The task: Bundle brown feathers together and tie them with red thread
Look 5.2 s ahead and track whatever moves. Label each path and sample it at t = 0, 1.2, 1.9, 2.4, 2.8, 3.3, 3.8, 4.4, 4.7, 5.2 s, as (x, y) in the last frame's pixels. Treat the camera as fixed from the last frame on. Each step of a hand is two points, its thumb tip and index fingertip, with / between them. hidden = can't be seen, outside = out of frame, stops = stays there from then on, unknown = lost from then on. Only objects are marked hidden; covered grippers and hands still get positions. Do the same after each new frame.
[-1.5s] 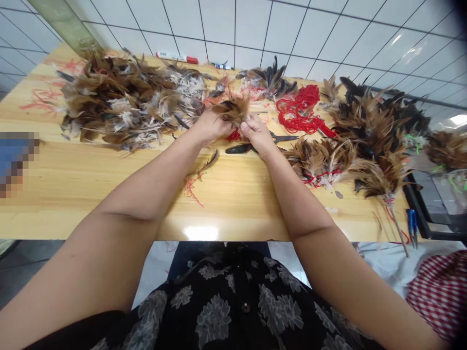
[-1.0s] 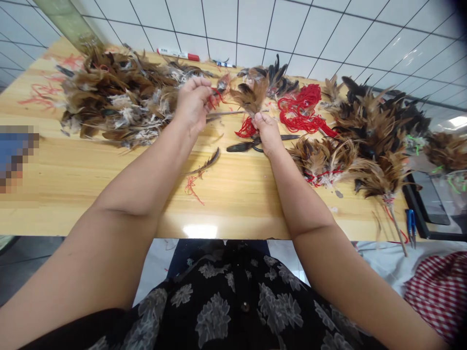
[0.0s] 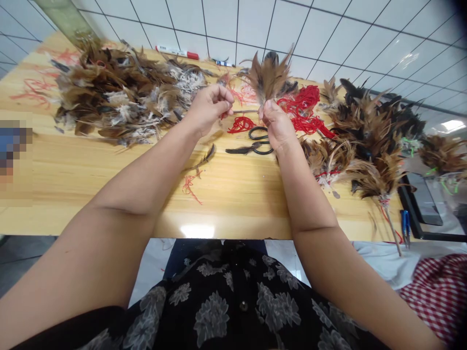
brown feather bundle: (268, 80) (244, 113) (278, 82) (253, 94) (247, 100) (242, 108) (249, 118) (237, 118) (232, 123) hidden
piece of red thread: (232, 109) (250, 124) (234, 80) (241, 111) (242, 118) (249, 125) hidden hidden hidden (223, 83)
left hand: (239, 104)/(225, 101) (244, 130)/(237, 129) (241, 97)/(226, 97) (247, 111)/(240, 113) unknown
right hand: (253, 95)/(257, 117) (248, 119)/(249, 125) (268, 85)/(267, 113) (247, 98)/(251, 120) (243, 99)/(247, 123) (254, 120)/(247, 123) (253, 121)/(246, 123) (250, 121)/(243, 123) (243, 123)/(238, 126) unknown

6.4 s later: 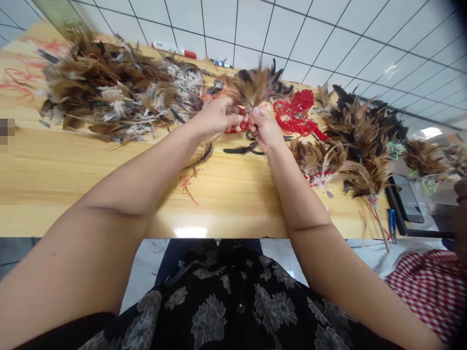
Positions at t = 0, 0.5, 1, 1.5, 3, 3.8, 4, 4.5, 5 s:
brown feather bundle: (254, 90) (244, 112) (246, 121) (237, 125) (245, 91) (249, 86) (251, 87) (249, 91) (248, 95)
left hand: (249, 119)/(246, 117) (239, 125)/(242, 129) (238, 114)/(239, 124) (242, 115)/(234, 121) (242, 115)/(243, 114) (235, 119)/(245, 119) (241, 118)/(246, 121) (239, 123)/(241, 124) (240, 119)/(241, 118)
right hand: (248, 92)/(246, 119) (252, 119)/(247, 123) (248, 121)/(243, 128) (242, 127)/(237, 132) (237, 114)/(248, 123) (235, 114)/(251, 125) (236, 119)/(249, 123) (236, 123)/(244, 122) (236, 120)/(247, 127)

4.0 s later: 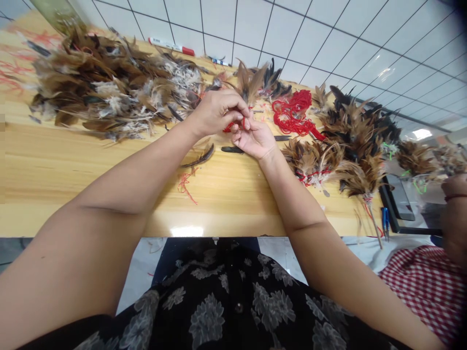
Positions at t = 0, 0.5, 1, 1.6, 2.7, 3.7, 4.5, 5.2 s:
brown feather bundle: (250, 86) (248, 90) (247, 94) (246, 92) (248, 90) (242, 105) (233, 115) (234, 126)
piece of red thread: (246, 119) (244, 125) (245, 119) (241, 114) (240, 117) (242, 122) (237, 120) (238, 127)
left hand: (240, 117)/(245, 120) (238, 122)/(240, 123) (239, 118)/(239, 117) (243, 113)/(243, 113) (243, 117)/(246, 117) (240, 115)/(239, 117) (238, 119)/(230, 113) (239, 133)/(233, 124)
right hand: (235, 117)/(248, 121) (235, 122)/(243, 121) (235, 118)/(245, 126) (237, 108)/(245, 126) (240, 106)/(246, 125) (231, 117)/(238, 131) (239, 121)/(238, 120) (241, 128)/(234, 126)

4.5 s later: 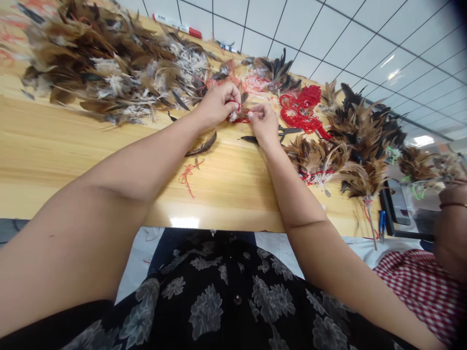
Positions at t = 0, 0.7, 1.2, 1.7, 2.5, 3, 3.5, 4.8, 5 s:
brown feather bundle: (239, 107) (240, 118) (241, 116) (244, 114) (243, 100) (246, 105) (252, 104) (247, 113) (247, 110)
left hand: (244, 111)/(236, 104) (244, 126)/(239, 116) (244, 122)/(235, 116) (236, 123)/(233, 118) (228, 123)/(228, 118) (232, 123)/(230, 117) (238, 119)/(235, 117) (252, 121)/(238, 112) (250, 125)/(243, 119)
right hand: (245, 114)/(244, 112) (246, 121)/(239, 119) (248, 121)/(242, 125) (257, 124)/(252, 126) (248, 114)/(253, 118) (249, 113)/(258, 113) (249, 116)/(260, 112) (252, 117)/(258, 116) (250, 114)/(253, 119)

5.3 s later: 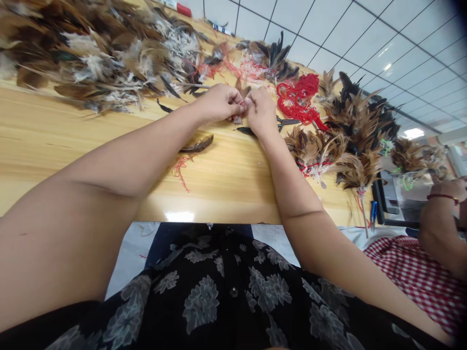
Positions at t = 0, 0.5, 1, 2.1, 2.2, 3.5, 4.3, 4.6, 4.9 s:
brown feather bundle: (242, 98) (241, 97) (249, 98) (247, 103) (246, 106) (251, 102) (276, 76) (360, 132) (332, 157)
piece of red thread: (243, 106) (244, 111) (241, 111) (243, 114) (242, 115) (240, 106) (265, 103) (331, 156) (315, 171)
left hand: (245, 115)/(237, 110) (245, 117)/(238, 109) (242, 114)/(241, 106) (237, 119)/(238, 112) (234, 118)/(237, 113) (235, 114)/(232, 107) (259, 111)/(249, 94) (252, 101)/(240, 94) (248, 106)/(237, 99)
right hand: (240, 102)/(243, 107) (241, 110)/(243, 110) (239, 115)/(239, 114) (242, 116)/(241, 115) (244, 117)/(241, 115) (259, 101)/(255, 100) (244, 95)/(264, 116) (324, 140)/(323, 151) (316, 168)/(311, 170)

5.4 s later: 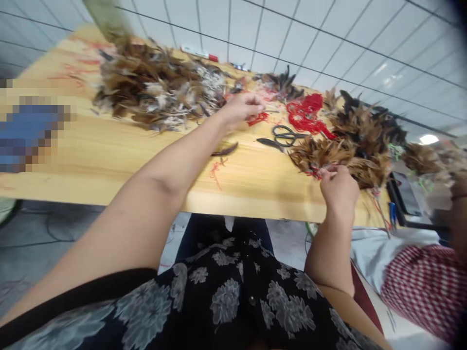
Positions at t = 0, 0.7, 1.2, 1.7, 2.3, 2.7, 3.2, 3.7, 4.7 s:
long dark curved feather: (226, 151) (223, 151) (230, 102) (275, 65) hidden hidden hidden hidden hidden
left hand: (267, 113)/(258, 108) (204, 153)/(205, 150) (210, 111)/(212, 111) (258, 76)/(263, 74) (194, 84)/(186, 87) (195, 103)/(181, 88) (178, 67)/(164, 66) (176, 109)/(166, 92) unknown
right hand: (321, 172)/(322, 171) (244, 147)/(239, 146) (241, 149)/(236, 149) (238, 151)/(229, 152) (237, 149)/(236, 154) (237, 155)/(235, 158) (236, 156)/(235, 161) (237, 156)/(235, 159) (234, 157)/(227, 159)

